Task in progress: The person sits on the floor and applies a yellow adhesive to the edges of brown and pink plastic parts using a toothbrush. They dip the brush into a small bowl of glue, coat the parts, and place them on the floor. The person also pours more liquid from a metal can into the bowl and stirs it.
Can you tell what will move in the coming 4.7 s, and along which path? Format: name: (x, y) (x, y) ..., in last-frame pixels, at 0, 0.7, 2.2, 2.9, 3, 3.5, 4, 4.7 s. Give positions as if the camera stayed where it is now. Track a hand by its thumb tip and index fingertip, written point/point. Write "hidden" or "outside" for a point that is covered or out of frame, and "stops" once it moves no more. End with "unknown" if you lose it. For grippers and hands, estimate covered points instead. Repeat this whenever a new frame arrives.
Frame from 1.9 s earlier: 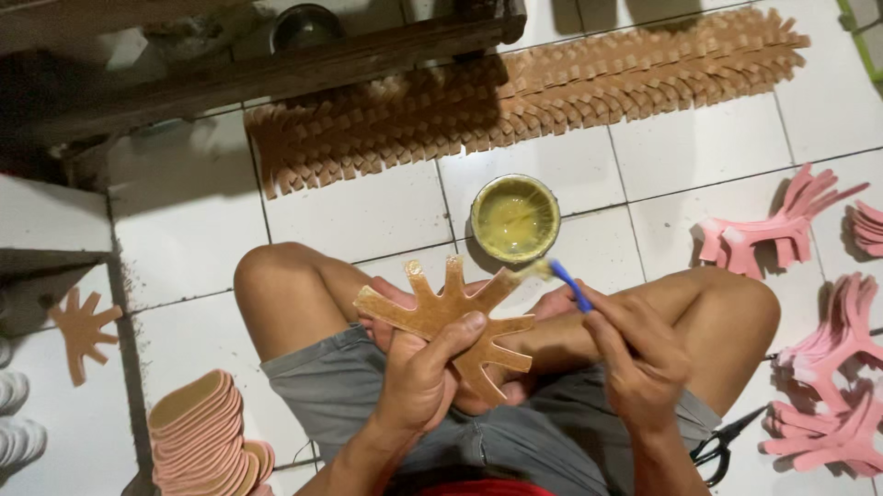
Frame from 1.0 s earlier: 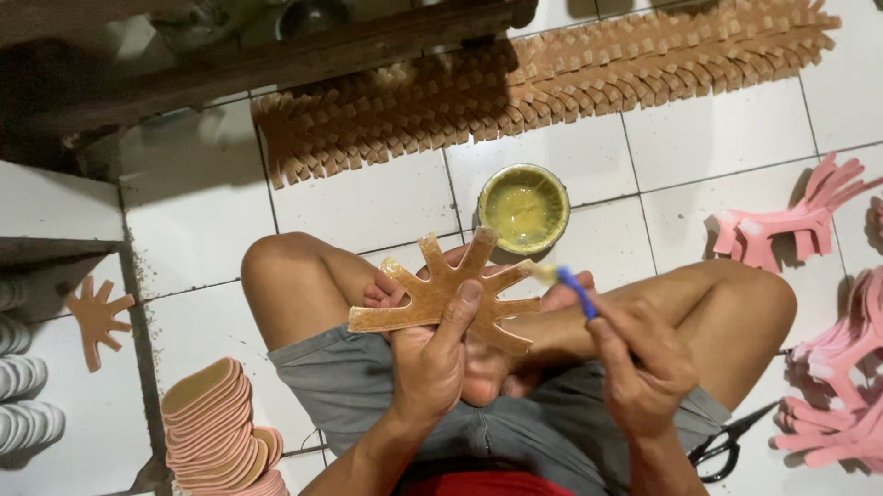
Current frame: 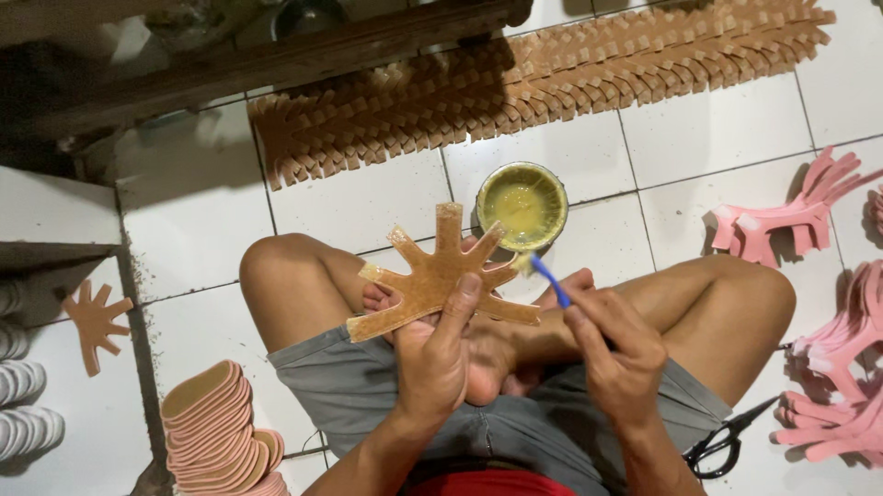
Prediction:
blue toothbrush: (552, 281) (579, 285) (613, 244) (643, 228) (646, 227) (639, 237) (632, 239) (625, 235)
brown pronged strap piece: (440, 280) (428, 260) (411, 256) (206, 183) (224, 177) (257, 143) (264, 145) (266, 143)
left hand: (468, 285)/(460, 246) (469, 278)/(431, 219) (464, 279)/(468, 245) (216, 195)/(223, 193) (231, 176)/(242, 178) (271, 142)/(287, 155) (277, 149)/(284, 150) (146, 222)/(140, 207)
right hand: (575, 312)/(571, 290) (596, 317)/(587, 294) (628, 276)/(626, 254) (651, 252)/(642, 250) (651, 253)/(643, 255) (644, 250)/(640, 248) (638, 258)/(636, 254) (631, 248)/(629, 243)

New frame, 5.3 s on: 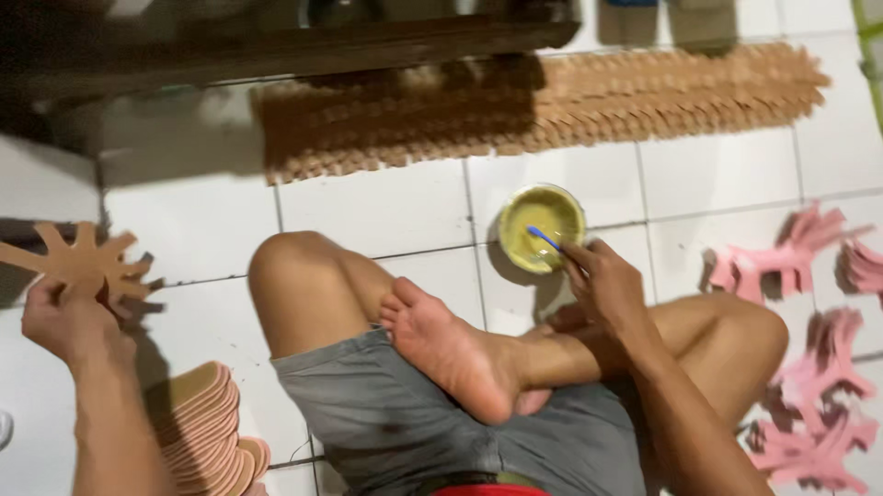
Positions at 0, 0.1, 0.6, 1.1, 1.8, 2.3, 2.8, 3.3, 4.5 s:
blue toothbrush: (552, 244) (540, 232) (739, 254) (584, 307) (612, 279) (591, 313) (631, 295) (597, 337) (619, 312)
brown pronged strap piece: (83, 265) (135, 234) (491, 315) (530, 387) (527, 383) (528, 370) (520, 361) (530, 368) (509, 344)
left hand: (87, 271)/(85, 249) (120, 248)/(124, 238) (472, 296)/(479, 291) (517, 353)/(533, 310) (505, 351)/(516, 306) (522, 356)/(534, 315) (527, 362)/(534, 330) (531, 356)/(545, 322) (525, 341)/(522, 296)
right hand: (563, 257)/(562, 243) (552, 247)/(549, 233) (748, 286)/(753, 263) (609, 335)/(609, 313) (625, 312)/(627, 286) (613, 346)/(617, 322) (643, 333)/(646, 309) (618, 354)/(622, 331) (629, 346)/(629, 320)

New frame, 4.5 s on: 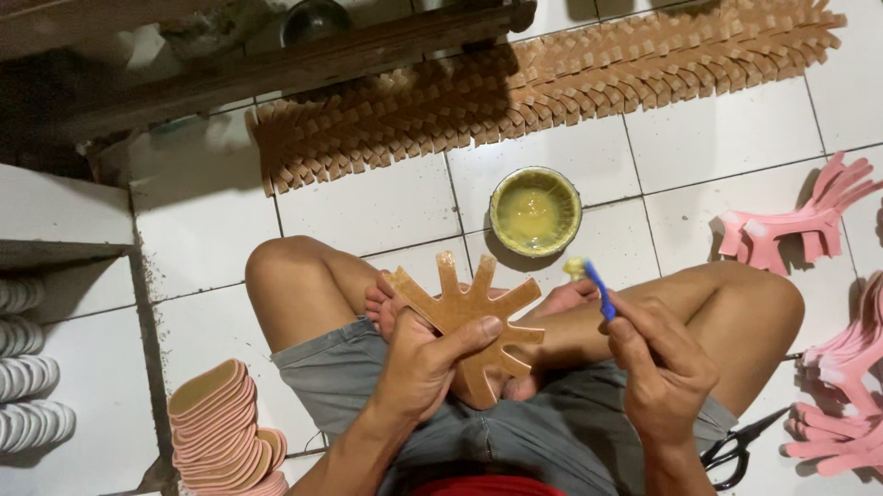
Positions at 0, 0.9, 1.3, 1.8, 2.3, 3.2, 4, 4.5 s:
blue toothbrush: (600, 288) (565, 310) (616, 283) (569, 300) (646, 272) (559, 271) (561, 265) (588, 274)
brown pronged strap piece: (472, 322) (464, 321) (447, 295) (457, 296) (449, 289) (464, 292) (450, 281) (400, 261)
left hand: (494, 320)/(494, 278) (489, 319)/(500, 278) (466, 296)/(462, 256) (482, 298)/(472, 255) (467, 293)/(454, 249) (488, 307)/(493, 265) (483, 299)/(473, 257) (461, 269)/(468, 253)
right hand: (613, 322)/(610, 295) (591, 330)/(590, 301) (634, 313)/(629, 293) (596, 331)/(597, 305) (626, 304)/(614, 285) (592, 307)/(591, 277) (594, 304)/(591, 279) (593, 316)/(587, 283)

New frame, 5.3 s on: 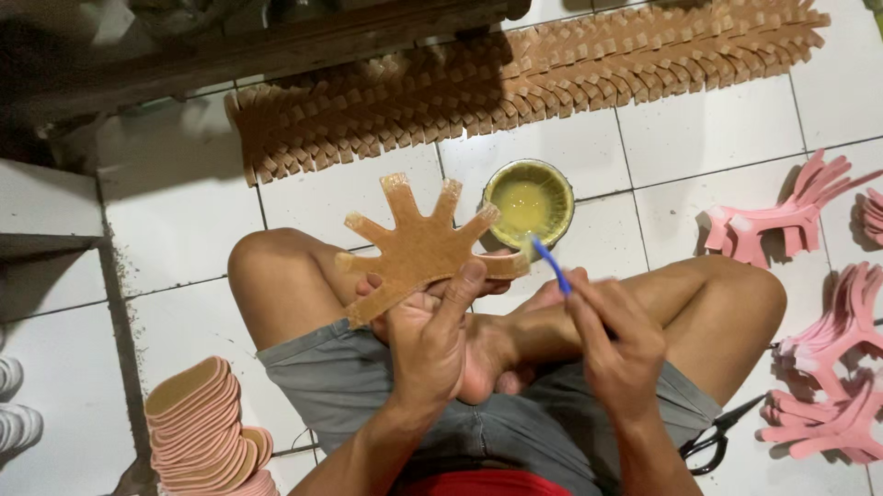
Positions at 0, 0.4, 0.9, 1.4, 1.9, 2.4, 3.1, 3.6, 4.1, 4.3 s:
blue toothbrush: (552, 265) (698, 233) (630, 225) (603, 228) (603, 231) (634, 227) (678, 205) (621, 189) (614, 189) (578, 186)
brown pronged strap piece: (421, 254) (112, 183) (164, 192) (243, 139) (248, 145) (241, 139) stops
left hand: (475, 267)/(483, 245) (195, 209)/(183, 203) (184, 198)/(202, 196) (257, 154)/(274, 148) (257, 146)/(266, 147) (230, 165)/(227, 149) (516, 398)/(526, 370) (368, 245)/(366, 227) (463, 200)/(458, 193) (461, 200)/(464, 202)
right hand: (580, 305)/(579, 277) (693, 262)/(680, 262) (551, 248)/(534, 250) (438, 274)/(413, 284) (441, 280)/(419, 293) (634, 239)/(625, 243) (646, 231)/(639, 210) (620, 214)/(597, 207) (596, 209)/(582, 209) (570, 200)/(557, 205)

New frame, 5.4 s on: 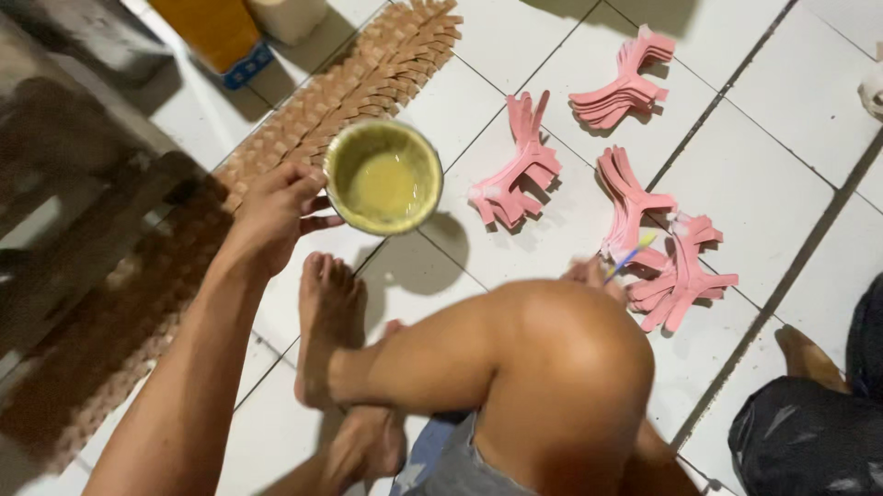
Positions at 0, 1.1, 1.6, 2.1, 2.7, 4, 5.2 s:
blue toothbrush: (625, 260) (585, 306) outside (550, 420) (445, 292) (595, 269) (626, 286)
small bowl of yellow glue: (382, 176) (498, 291) stops
black scissors: (613, 350) (613, 350) (613, 350) (613, 350) (609, 342) (650, 474) (650, 474)
left hand: (317, 176)/(322, 186) (432, 262)/(435, 252) (424, 308)/(448, 275) (429, 366)/(451, 349) (446, 321)/(452, 329) (568, 300)/(554, 307) (594, 324)/(575, 335)
right hand: (572, 292)/(570, 315) (568, 303)/(551, 299) outside (552, 408)/(528, 375) (586, 360)/(605, 355) (469, 469)/(475, 466) (512, 492)/(524, 462)

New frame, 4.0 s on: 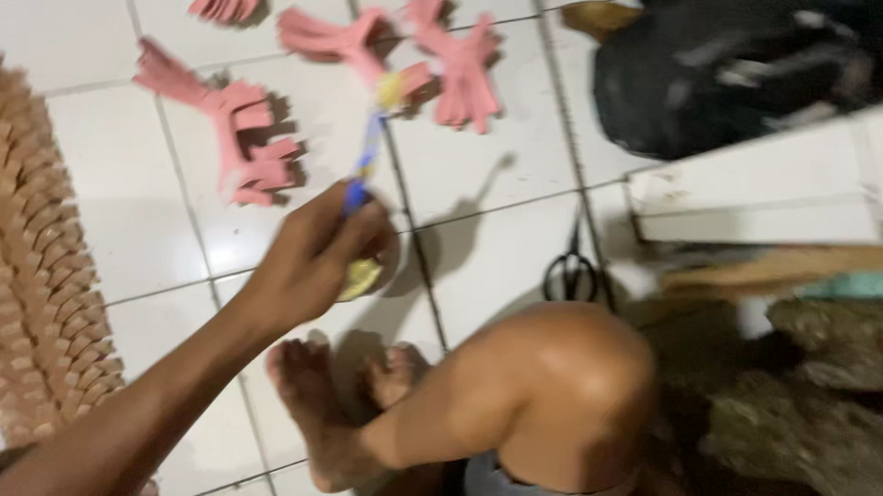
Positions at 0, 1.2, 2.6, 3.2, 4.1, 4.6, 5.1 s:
blue toothbrush: (364, 163) (388, 155) (491, 222) (482, 233) (433, 232) (399, 187) (276, 286)
stack of pink strap pieces: (228, 131) (228, 131) (228, 131) (212, 114) outside outside outside
left hand: (373, 213)/(378, 224) (403, 213)/(409, 231) (257, 133)/(211, 134) (244, 127)/(215, 124) (250, 427)/(238, 383) outside outside
right hand: (475, 379)/(481, 368) (498, 377)/(488, 346) (478, 249)/(466, 244) (470, 259)/(459, 255) (423, 255)/(412, 255) (391, 216)/(385, 214) (277, 307)/(278, 316)

